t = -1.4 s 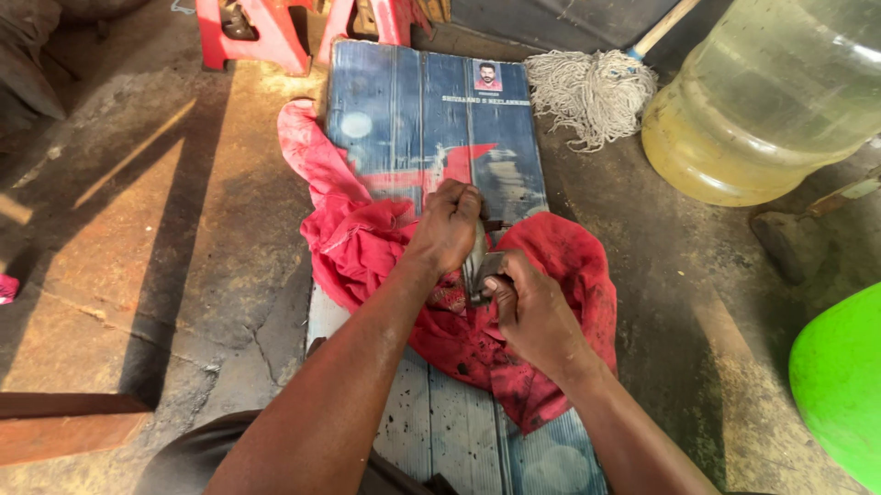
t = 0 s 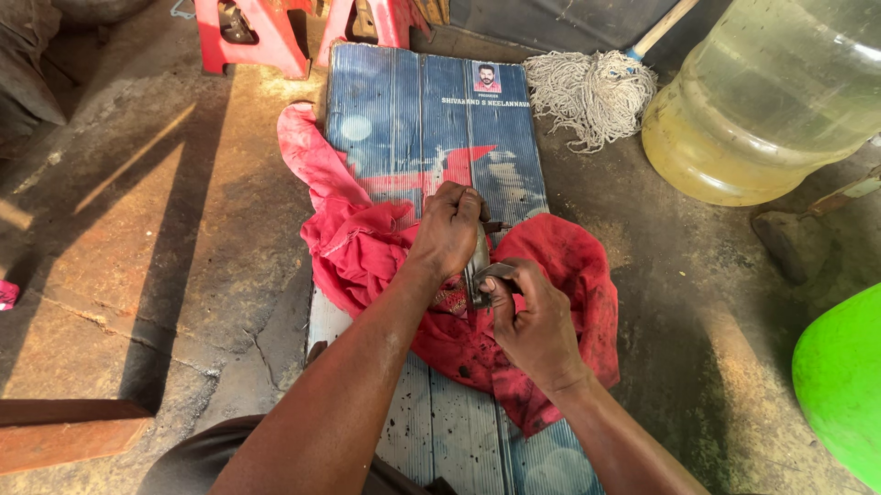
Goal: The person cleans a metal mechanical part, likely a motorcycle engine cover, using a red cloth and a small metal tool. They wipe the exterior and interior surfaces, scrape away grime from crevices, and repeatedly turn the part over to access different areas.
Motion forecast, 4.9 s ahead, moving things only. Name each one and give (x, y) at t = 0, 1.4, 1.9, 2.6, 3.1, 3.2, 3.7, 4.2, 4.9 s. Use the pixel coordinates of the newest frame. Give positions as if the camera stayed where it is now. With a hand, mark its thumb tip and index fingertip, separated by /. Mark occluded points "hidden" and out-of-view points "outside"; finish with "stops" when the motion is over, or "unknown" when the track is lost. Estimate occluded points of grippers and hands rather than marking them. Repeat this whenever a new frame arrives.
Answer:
right hand: (491, 280)/(494, 272) (497, 288)/(490, 275) (496, 282)/(493, 275) (494, 281)/(505, 272) (495, 279)/(505, 277) (490, 282)/(499, 276) (489, 299)/(489, 294) (491, 283)/(494, 276) (499, 288)/(497, 281)

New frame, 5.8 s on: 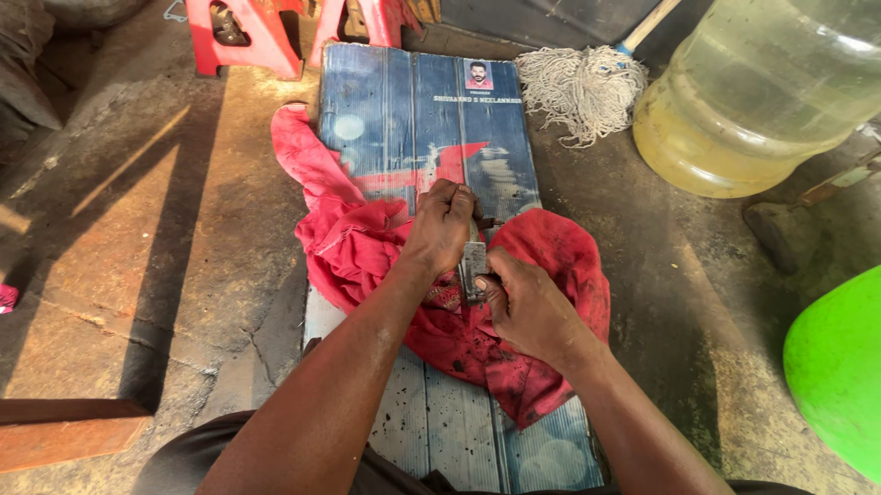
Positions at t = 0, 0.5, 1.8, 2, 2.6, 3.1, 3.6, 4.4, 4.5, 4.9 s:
round grey metal engine cover: (469, 246) (466, 246) (467, 247) (457, 251) (448, 187) (483, 280) (528, 242) (453, 173) (457, 182) (497, 222)
small flat metal scraper blade: (475, 261) (483, 257) (483, 256) (543, 244) hidden hidden hidden (467, 326) (473, 310) (473, 310)
left hand: (464, 186)/(471, 205) (462, 185)/(469, 204) (467, 187)/(471, 195) (467, 216)/(428, 197) (400, 139)/(419, 114) (512, 239)/(478, 194) (491, 273)/(522, 169) (427, 149)/(470, 144) (440, 160)/(474, 160) (504, 215)/(515, 155)
right hand: (485, 280)/(493, 274) (486, 279)/(493, 274) (485, 279)/(484, 269) (535, 265)/(525, 248) (568, 217)/(541, 240) (545, 231)/(505, 258) (562, 227)/(511, 237) (483, 300)/(491, 289) (508, 272)/(509, 272) (519, 252)/(516, 238)

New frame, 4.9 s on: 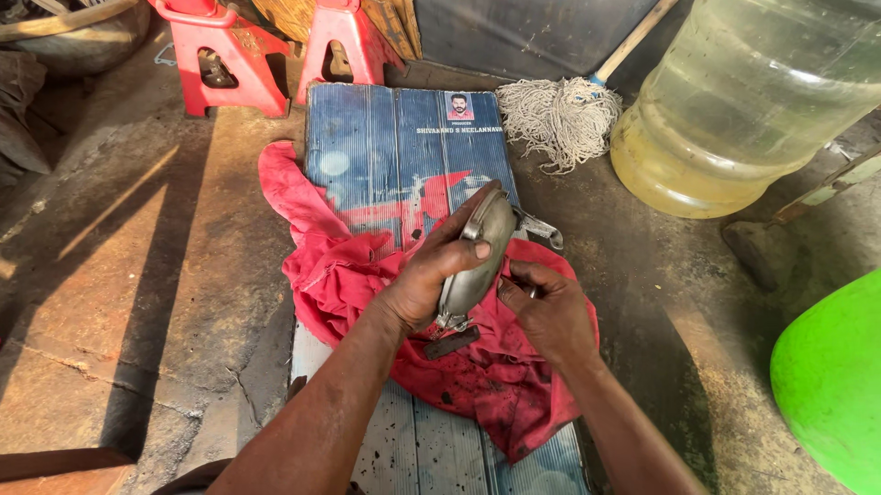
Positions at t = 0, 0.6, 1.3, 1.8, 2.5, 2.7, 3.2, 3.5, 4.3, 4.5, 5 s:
round grey metal engine cover: (475, 256) (502, 278) (484, 261) (487, 258) (459, 246) (475, 261) (480, 257) (483, 257) (465, 243) (441, 227) (428, 224)
stained red cloth: (446, 344) (451, 349) (454, 353) (461, 355) (459, 354) (458, 355) (457, 354) (460, 355) (453, 355) (455, 340) (452, 343)
left hand: (479, 250)/(491, 190) (492, 261)/(510, 224) (465, 236)/(499, 233) (456, 230)/(508, 222) (412, 227)/(464, 213) (438, 236)/(485, 232) (449, 236)/(499, 232) (429, 233)/(487, 217) (410, 210)/(467, 197) (361, 185)/(448, 176) (360, 196)/(421, 168)
right hand: (500, 282)/(497, 268) (540, 265)/(535, 265) (523, 274)/(525, 282) (560, 261)/(558, 253) (541, 275)/(540, 259) (530, 287)/(527, 274) (536, 271)/(538, 272) (550, 255)/(552, 253) (556, 257)/(541, 260) (563, 251)/(550, 251) (487, 293)/(484, 279)

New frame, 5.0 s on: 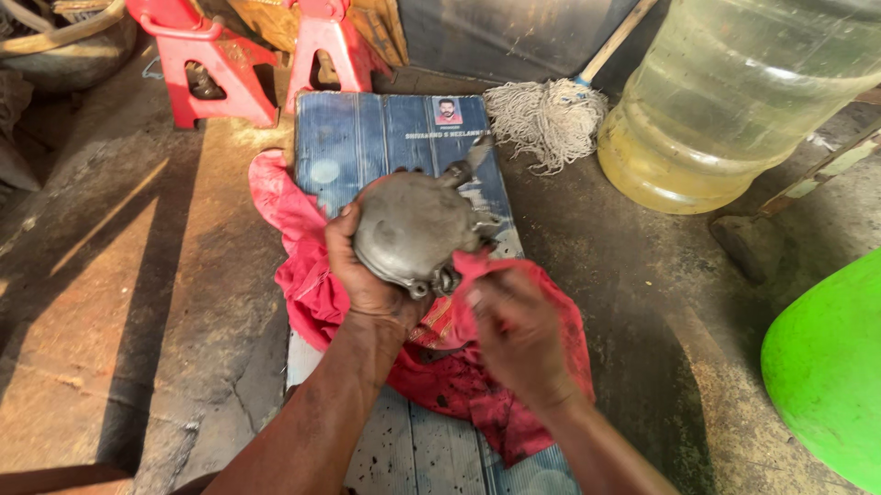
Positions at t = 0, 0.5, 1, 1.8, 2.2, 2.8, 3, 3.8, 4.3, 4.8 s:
round grey metal engine cover: (416, 230) (395, 220) (402, 220) (383, 210) (403, 216) (409, 213) (420, 222) (459, 265) (463, 268) (443, 243)
small flat metal scraper blade: (432, 353) hidden hidden hidden (439, 344) (489, 295) (511, 273) (495, 290) (492, 285) (474, 288)
stained red cloth: (443, 346) (437, 334) (439, 334) (421, 342) (430, 349) stops
left hand: (346, 204)/(407, 175) (326, 196)/(390, 169) (329, 190)/(391, 171) (304, 182)/(370, 161) (330, 181)/(397, 169) (337, 179)/(406, 171) (357, 181)/(420, 170) (412, 207)/(482, 225) (426, 206)/(475, 229) (373, 205)/(455, 196)
right hand: (476, 295)/(473, 282) (521, 388)/(494, 388) (504, 390)/(493, 359) (516, 406)/(520, 398) (463, 357)/(439, 322) (459, 354)/(433, 331) (521, 287)/(509, 267) (506, 292)/(493, 279) (521, 301)/(494, 293) (495, 294)/(489, 279)

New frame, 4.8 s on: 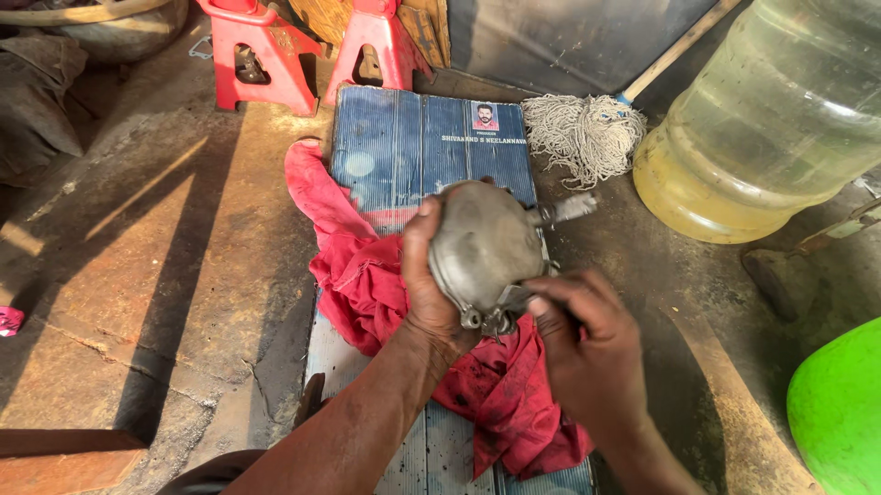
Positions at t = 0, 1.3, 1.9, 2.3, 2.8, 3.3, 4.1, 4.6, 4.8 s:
round grey metal engine cover: (486, 249) (481, 240) (498, 251) (490, 248) (492, 244) (498, 248) (454, 213) (455, 227) (460, 227)
small flat metal scraper blade: (518, 297) (507, 301) (500, 315) (497, 315) (510, 301) (494, 305) (524, 289) stops
left hand: (423, 204)/(499, 203) (409, 185)/(491, 173) (429, 193)/(517, 192) (420, 188)/(506, 186) (424, 187)/(512, 185) (438, 190)/(518, 201) (412, 185)/(409, 143) (427, 204)/(393, 167) (432, 204)/(393, 167)
right hand: (533, 305)/(528, 289) (529, 303)/(530, 289) (516, 316)/(519, 307) (514, 319)/(517, 308) (522, 308)/(525, 299) (517, 320)/(515, 307) (531, 303)/(538, 279) (525, 297)/(535, 285) (521, 300)/(532, 288)

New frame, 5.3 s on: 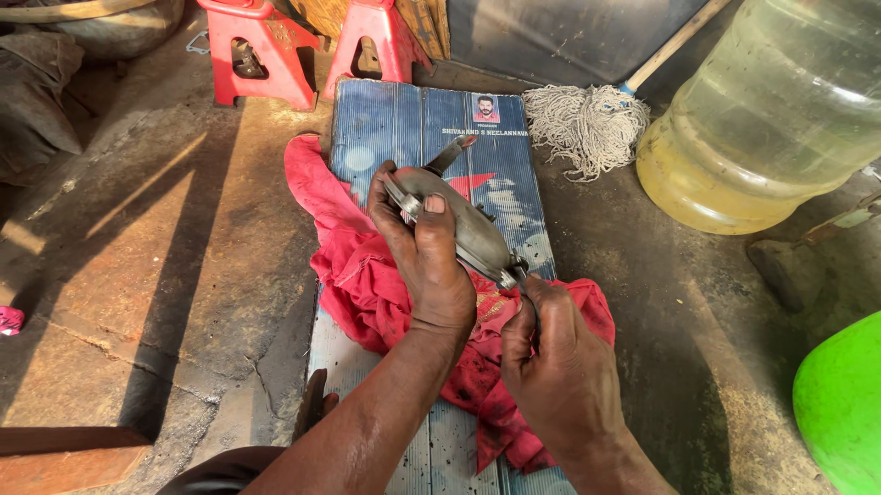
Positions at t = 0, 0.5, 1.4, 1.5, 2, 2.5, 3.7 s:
small flat metal scraper blade: (523, 286) (544, 275) (540, 280) (532, 279) (509, 294) (520, 279) (518, 284)
left hand: (432, 206)/(392, 171) (461, 212)/(405, 168) (446, 168)/(439, 132) (451, 173)/(445, 135) (448, 180)/(426, 137) (451, 177)/(434, 135) (426, 184)/(396, 160)
right hand: (525, 305)/(537, 279) (533, 299)/(552, 276) (555, 287)/(543, 267) (547, 283)/(532, 262) (534, 307)/(509, 280) (538, 292)/(528, 267) (525, 299)/(526, 280)

